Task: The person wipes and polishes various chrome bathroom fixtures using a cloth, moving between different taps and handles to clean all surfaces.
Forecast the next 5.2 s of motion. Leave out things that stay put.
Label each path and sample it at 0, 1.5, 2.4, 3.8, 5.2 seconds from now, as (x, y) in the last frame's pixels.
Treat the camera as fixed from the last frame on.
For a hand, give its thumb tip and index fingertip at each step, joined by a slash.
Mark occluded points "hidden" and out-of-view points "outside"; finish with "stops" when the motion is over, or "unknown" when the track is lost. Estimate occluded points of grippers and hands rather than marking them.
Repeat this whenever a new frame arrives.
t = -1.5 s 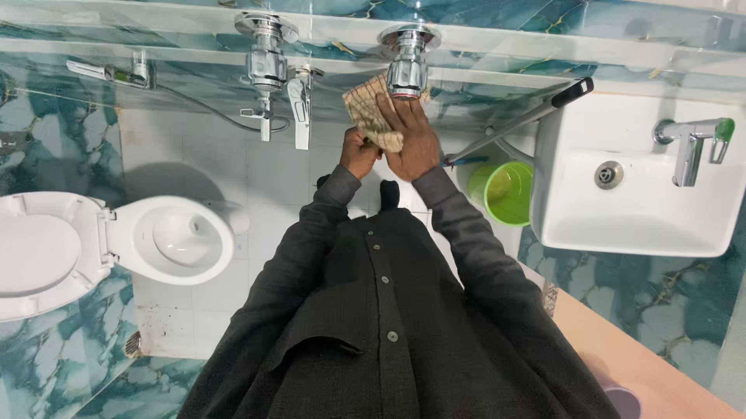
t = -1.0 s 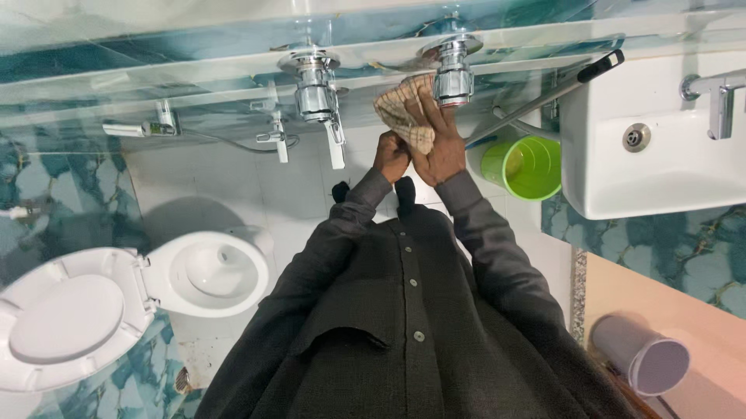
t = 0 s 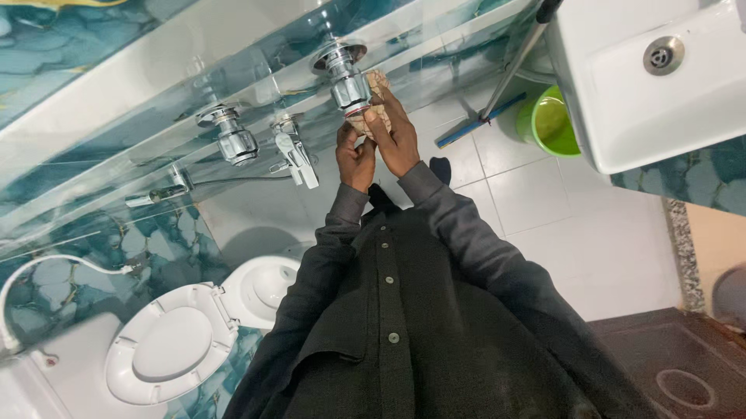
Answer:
beige checked cloth: (373, 107) (386, 112) (394, 109) (435, 174) (417, 137)
left hand: (370, 138)/(368, 122) (371, 126)/(371, 125) (380, 121)/(373, 117) (383, 167)/(389, 167) (413, 131)/(389, 106)
right hand: (372, 116)/(380, 91) (387, 117)/(389, 94) (392, 112)/(393, 92) (457, 168)/(436, 153) (383, 76)/(390, 72)

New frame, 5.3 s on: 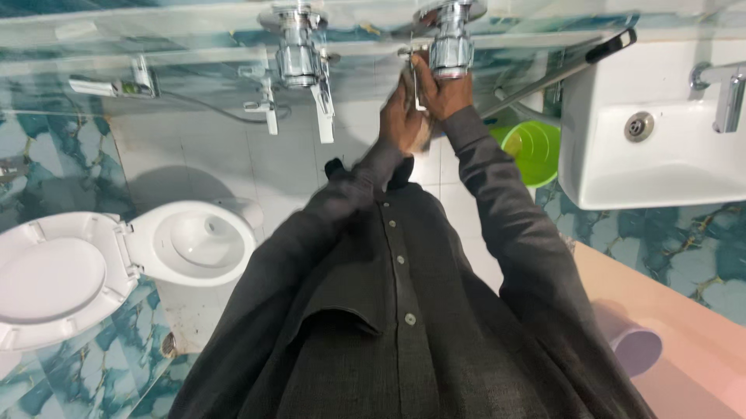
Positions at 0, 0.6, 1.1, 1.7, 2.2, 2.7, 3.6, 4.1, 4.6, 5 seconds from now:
beige checked cloth: (418, 126) (416, 124) (401, 104) (411, 124) (407, 137) (388, 122) (424, 96) (415, 101) (423, 103) (391, 123)
left hand: (419, 110)/(404, 76) (406, 105)/(398, 83) (403, 93)/(400, 65) (397, 102)/(413, 98) (401, 96)/(414, 104) (369, 109)/(376, 94) (420, 74)/(417, 50) (415, 87)/(397, 59) (418, 84)/(399, 58) (373, 100)/(375, 94)
right hand: (413, 61)/(417, 55) (410, 59)/(415, 54) (416, 73)/(426, 58) (418, 68)/(426, 79) (417, 76)/(425, 80) (425, 80)/(424, 80) (422, 110)/(423, 116) (422, 114)/(412, 106) (423, 113)/(414, 103) (417, 107)/(413, 106)

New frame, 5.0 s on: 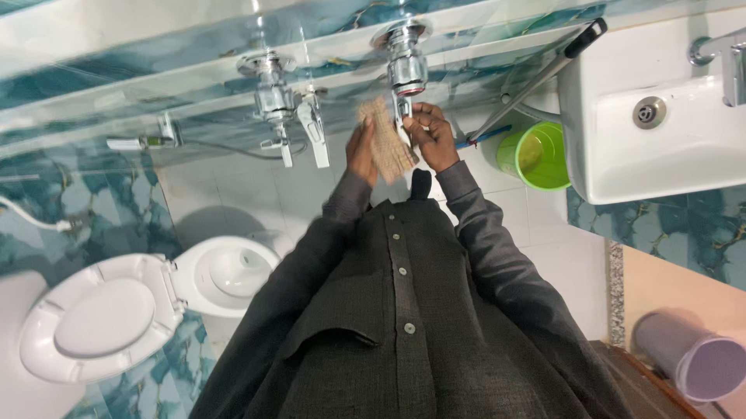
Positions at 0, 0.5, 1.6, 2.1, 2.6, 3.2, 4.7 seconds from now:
beige checked cloth: (388, 141) (437, 169) (430, 90) (389, 106) (389, 95) (399, 95) (392, 106)
left hand: (368, 123)/(371, 116) (415, 172)/(421, 152) (379, 86)/(379, 68) (372, 116)/(372, 102) (374, 102)/(373, 100) (381, 100)/(379, 97) (379, 97)/(380, 92)
right hand: (407, 123)/(404, 123) (427, 187)/(430, 172) (418, 108)/(445, 65) (418, 94)/(421, 68) (426, 89)/(432, 68) (434, 90)/(442, 74) (431, 87)/(433, 76)

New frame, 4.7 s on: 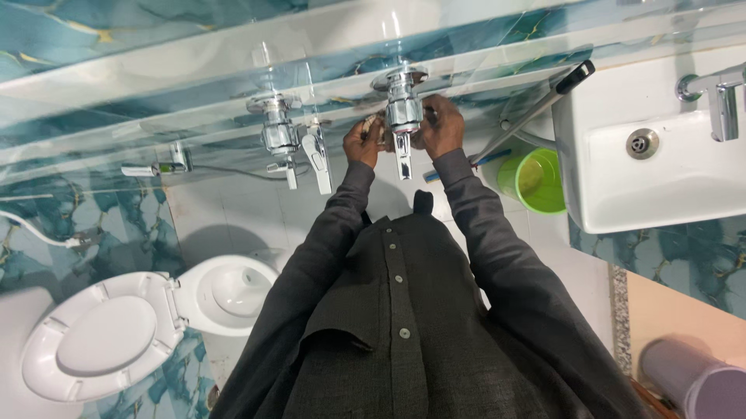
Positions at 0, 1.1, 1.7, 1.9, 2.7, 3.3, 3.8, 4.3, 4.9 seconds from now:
beige checked cloth: (388, 132) (390, 130) (368, 133) (378, 147) (379, 139) (385, 136) (382, 132) (375, 128) (375, 129)
left hand: (376, 123)/(377, 119) (374, 118)/(375, 117) (356, 126)/(346, 120) (359, 136)/(357, 130) (371, 127)/(371, 125) (383, 128)/(384, 127) (379, 135)/(379, 116) (373, 124)/(371, 119) (382, 120)/(386, 120)
right hand: (424, 115)/(425, 104) (421, 103)/(427, 103) (410, 104)/(400, 108) (413, 128)/(411, 124) (427, 111)/(422, 110) (424, 118)/(422, 113) (398, 130)/(392, 126) (420, 115)/(417, 112) (413, 131)/(409, 119)

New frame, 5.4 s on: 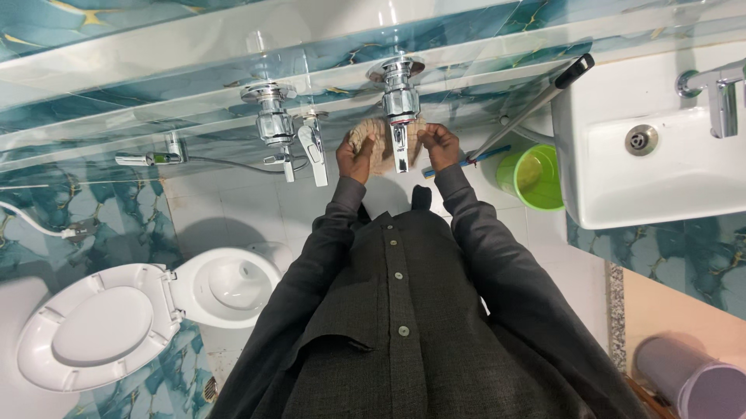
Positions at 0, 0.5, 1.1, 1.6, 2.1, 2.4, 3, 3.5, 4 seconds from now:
beige checked cloth: (382, 141) (371, 120) (366, 117) (362, 122) (368, 116) (365, 117) (411, 120) (373, 127) (377, 122)
left hand: (374, 139)/(373, 132) (392, 127)/(389, 110) (371, 117)/(371, 110) (371, 116)/(368, 111) (375, 113)/(366, 106) (368, 111)/(366, 111) (376, 114)/(382, 112) (356, 114)/(357, 113) (366, 113)/(372, 112)
right hand: (418, 129)/(418, 127) (414, 126)/(400, 124) (405, 131)/(413, 117) (402, 137)/(407, 122) (409, 138)/(407, 132) (408, 134)/(409, 131) (426, 113)/(419, 113) (410, 98)/(409, 101) (405, 116)/(405, 102)

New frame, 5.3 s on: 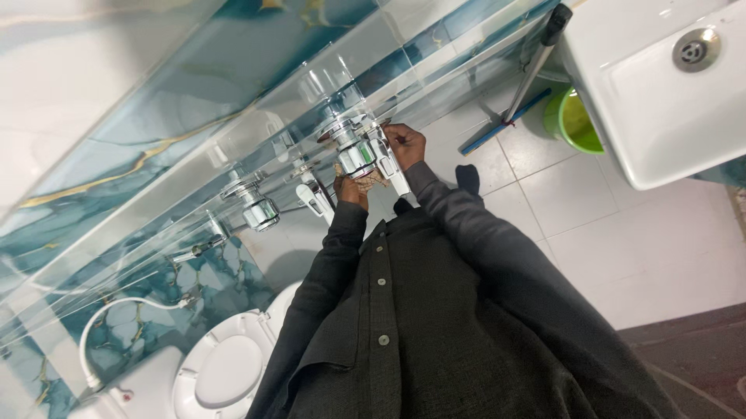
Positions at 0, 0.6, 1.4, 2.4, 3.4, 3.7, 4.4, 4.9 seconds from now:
beige checked cloth: (366, 177) (384, 149) (371, 180) (383, 177) (389, 208) (439, 171) (365, 161) (397, 162)
left hand: (348, 166)/(348, 157) (359, 164)/(357, 153) (369, 178)/(365, 165) (383, 199)/(381, 177) (376, 218)/(378, 197) (375, 199)/(381, 180) (373, 158)/(379, 151) (372, 159)/(382, 155)
right hand: (382, 128)/(380, 123) (393, 130)/(389, 118) (392, 165)/(386, 150) (396, 185)/(392, 160) (419, 218)/(408, 196) (455, 190)/(459, 171) (366, 190)/(360, 166) (403, 175)/(398, 163)

